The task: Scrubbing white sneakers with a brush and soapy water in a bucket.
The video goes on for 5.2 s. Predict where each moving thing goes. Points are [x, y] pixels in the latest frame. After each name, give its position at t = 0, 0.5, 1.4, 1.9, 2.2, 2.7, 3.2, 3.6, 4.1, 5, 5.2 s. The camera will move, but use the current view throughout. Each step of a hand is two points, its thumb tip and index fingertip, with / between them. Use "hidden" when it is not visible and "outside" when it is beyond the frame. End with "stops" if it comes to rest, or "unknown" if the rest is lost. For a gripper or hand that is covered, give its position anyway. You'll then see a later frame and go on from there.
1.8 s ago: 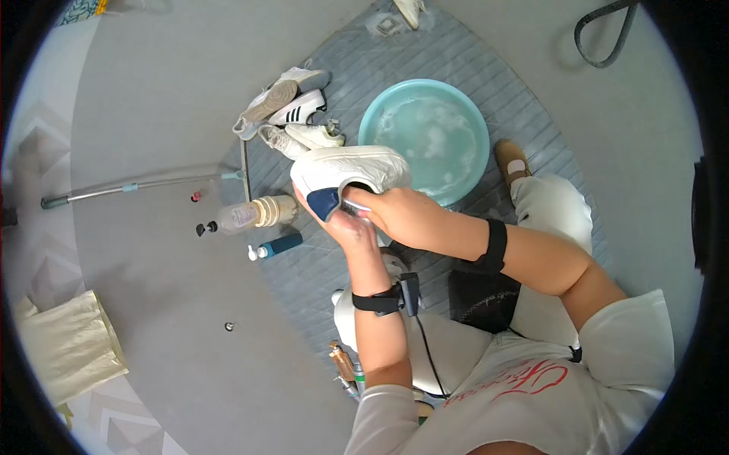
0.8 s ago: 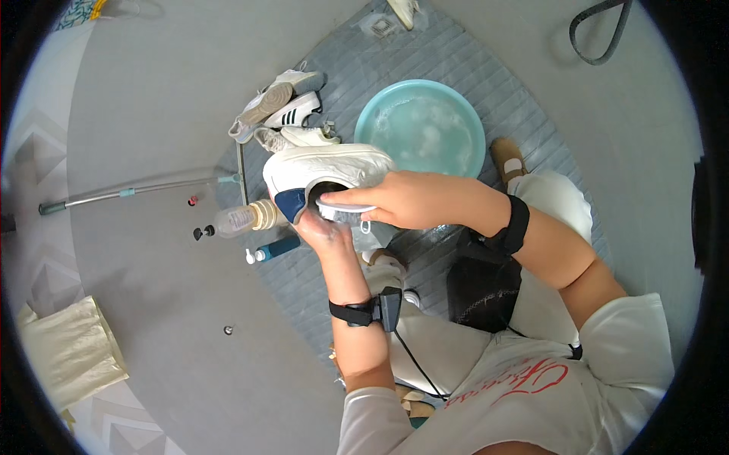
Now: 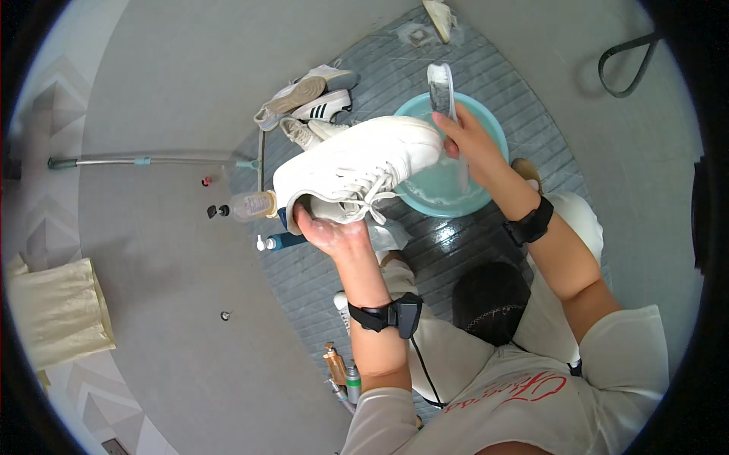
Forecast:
white sneaker with navy heel tab: [351, 165] [383, 126] [444, 138] [327, 133] [310, 131] [378, 118] [297, 151] [293, 154] [299, 150] [348, 116] [358, 115]
grey shoe brush: [445, 109] [486, 90] [500, 68] [399, 133] [378, 198] [402, 192] [422, 166] [449, 146] [440, 154] [385, 177] [385, 164]
left hand: [293, 199]/[301, 169] [311, 181]/[318, 160] [427, 192]/[407, 156] [335, 170]/[317, 162] [320, 174]/[294, 167] [366, 163]/[340, 146] [311, 186]/[299, 174] [299, 189]/[298, 180] [304, 179]/[300, 173] [352, 146]/[338, 141] [361, 147]/[345, 142]
right hand: [433, 112]/[432, 115] [447, 106]/[461, 72] [465, 88]/[467, 55] [414, 157]/[403, 111] [405, 216]/[375, 190] [409, 209]/[392, 178] [436, 183]/[414, 159] [450, 154]/[449, 133] [444, 159]/[442, 144] [407, 188]/[382, 168] [408, 178]/[387, 154]

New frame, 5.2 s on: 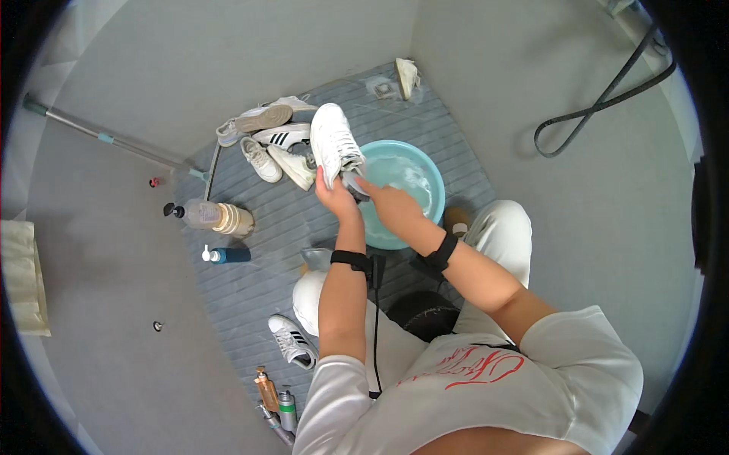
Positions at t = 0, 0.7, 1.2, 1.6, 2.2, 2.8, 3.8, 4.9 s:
white sneaker with navy heel tab: [336, 146] [340, 143] [342, 137] [336, 138] [319, 151] [321, 132] [320, 116] [375, 135]
grey shoe brush: [359, 189] [364, 181] [366, 182] [369, 188] [399, 167] [377, 139] [379, 143] [368, 179]
left hand: [332, 173]/[318, 166] [336, 170]/[323, 160] [341, 169]/[326, 156] [337, 168]/[323, 154] [334, 162]/[336, 154] [351, 160]/[317, 151] [342, 157]/[326, 141] [337, 152]/[324, 147]
right hand: [376, 203]/[362, 181] [376, 193]/[364, 174] [377, 198]/[366, 181] [375, 198]/[366, 180] [395, 185]/[393, 158] [360, 188]/[369, 146] [360, 181]/[370, 144] [366, 186]/[362, 166]

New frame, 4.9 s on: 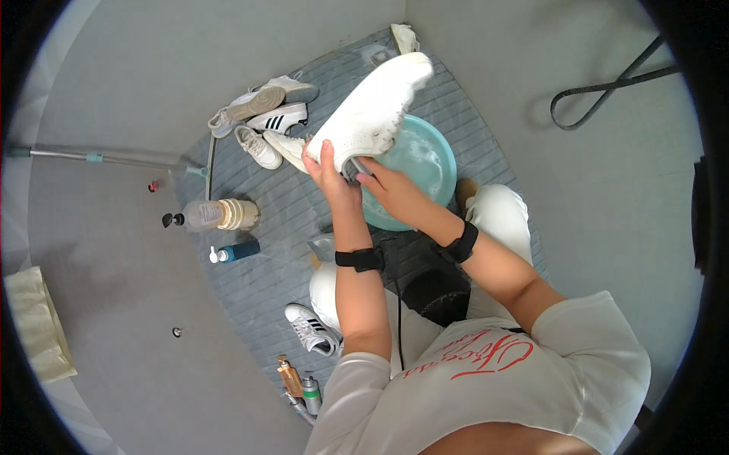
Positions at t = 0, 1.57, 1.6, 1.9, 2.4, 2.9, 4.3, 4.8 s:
white sneaker with navy heel tab: [367, 116] [351, 110] [348, 109] [354, 110] [369, 112] [365, 117] [352, 108] [353, 112]
grey shoe brush: [362, 169] [349, 174] [352, 180] [355, 179] [375, 181] [376, 185] [346, 175] [346, 174]
left hand: [323, 142]/[310, 136] [310, 149]/[302, 141] [309, 149]/[301, 141] [315, 148]/[311, 140] [318, 143]/[315, 135] [316, 148]/[309, 141] [297, 156]/[309, 139] [304, 157]/[316, 138]
right hand: [361, 179]/[354, 154] [356, 180]/[349, 163] [358, 183]/[351, 165] [368, 187]/[359, 160] [363, 177]/[350, 164] [365, 176]/[348, 170] [356, 191]/[352, 173] [357, 194]/[348, 166]

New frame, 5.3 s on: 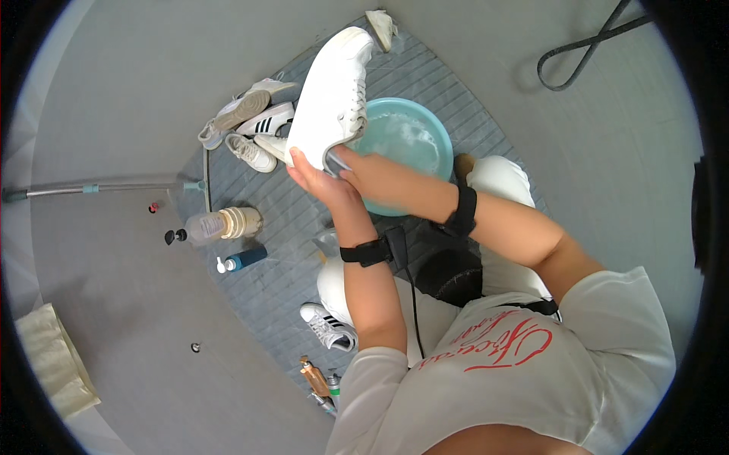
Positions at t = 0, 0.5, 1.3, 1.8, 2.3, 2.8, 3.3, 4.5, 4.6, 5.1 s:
white sneaker with navy heel tab: [330, 100] [345, 102] [339, 98] [341, 99] [343, 99] [317, 107] [254, 149] [286, 124] [298, 120] [327, 121]
grey shoe brush: [338, 164] [344, 160] [346, 167] [364, 171] [360, 175] [409, 165] [416, 173] [357, 181] [342, 187] [337, 178]
left hand: [290, 152]/[297, 142] [300, 144]/[298, 137] [292, 149]/[297, 137] [295, 152]/[305, 134] [294, 150]/[308, 132] [277, 163]/[285, 140] [250, 206]/[262, 181] [263, 185]/[270, 155] [268, 180]/[277, 153] [283, 169]/[296, 148]
right hand: [345, 178]/[336, 157] [344, 169]/[332, 148] [342, 171]/[333, 157] [344, 167]/[336, 157] [337, 163]/[334, 168] [400, 160]/[383, 158] [419, 176]/[417, 163] [378, 191]/[355, 170] [366, 196]/[342, 176] [354, 191]/[335, 175]

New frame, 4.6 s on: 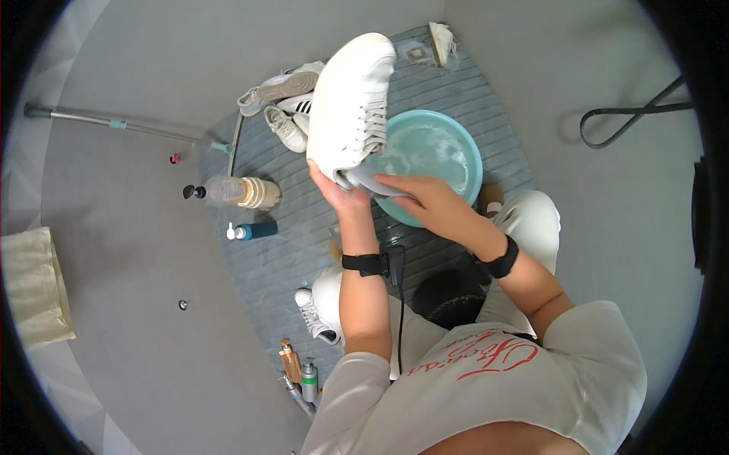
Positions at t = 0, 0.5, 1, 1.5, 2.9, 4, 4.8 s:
white sneaker with navy heel tab: [350, 109] [376, 117] [379, 116] [392, 124] [416, 122] [413, 109] [402, 103]
grey shoe brush: [379, 185] [374, 175] [378, 185] [375, 177] [393, 172] [407, 178] [394, 178]
left hand: [306, 159]/[320, 135] [322, 152]/[338, 135] [323, 150]/[342, 128] [327, 150]/[344, 130] [346, 140]/[366, 121] [350, 136]/[374, 117] [344, 137]/[367, 115]
right hand: [399, 199]/[382, 175] [386, 192]/[373, 171] [387, 197]/[374, 170] [385, 189]/[371, 166] [404, 185]/[395, 168] [416, 196]/[405, 170] [401, 192]/[393, 169]

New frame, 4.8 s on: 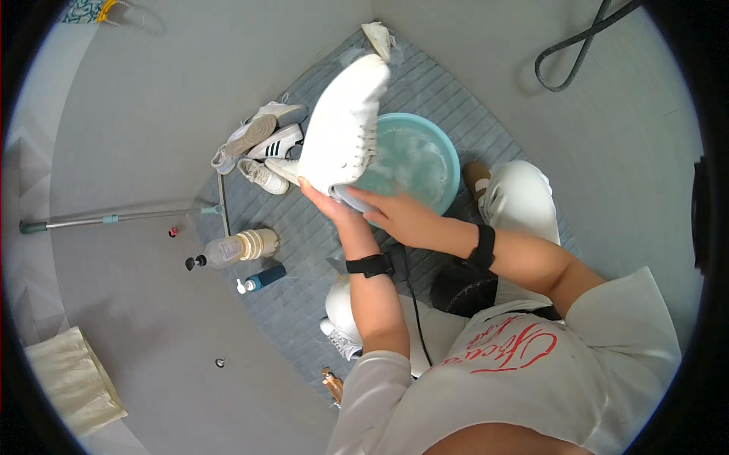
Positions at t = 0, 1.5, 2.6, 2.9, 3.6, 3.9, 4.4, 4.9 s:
white sneaker with navy heel tab: [343, 125] [351, 127] [343, 126] [344, 127] [334, 124] [332, 125] [283, 143] [285, 133]
grey shoe brush: [358, 200] [363, 200] [354, 197] [354, 196] [357, 203] [369, 203] [345, 216] [330, 198]
left hand: [298, 179]/[316, 148] [303, 176]/[321, 146] [295, 183]/[312, 149] [294, 180]/[313, 147] [296, 182]/[311, 149] [291, 183]/[304, 154] [285, 203]/[289, 174] [278, 200]/[289, 174]
right hand: [368, 212]/[355, 192] [373, 214]/[356, 189] [363, 210]/[345, 190] [364, 210]/[348, 190] [370, 216]/[350, 193] [383, 219]/[364, 193] [362, 230]/[338, 202] [345, 210]/[322, 181]

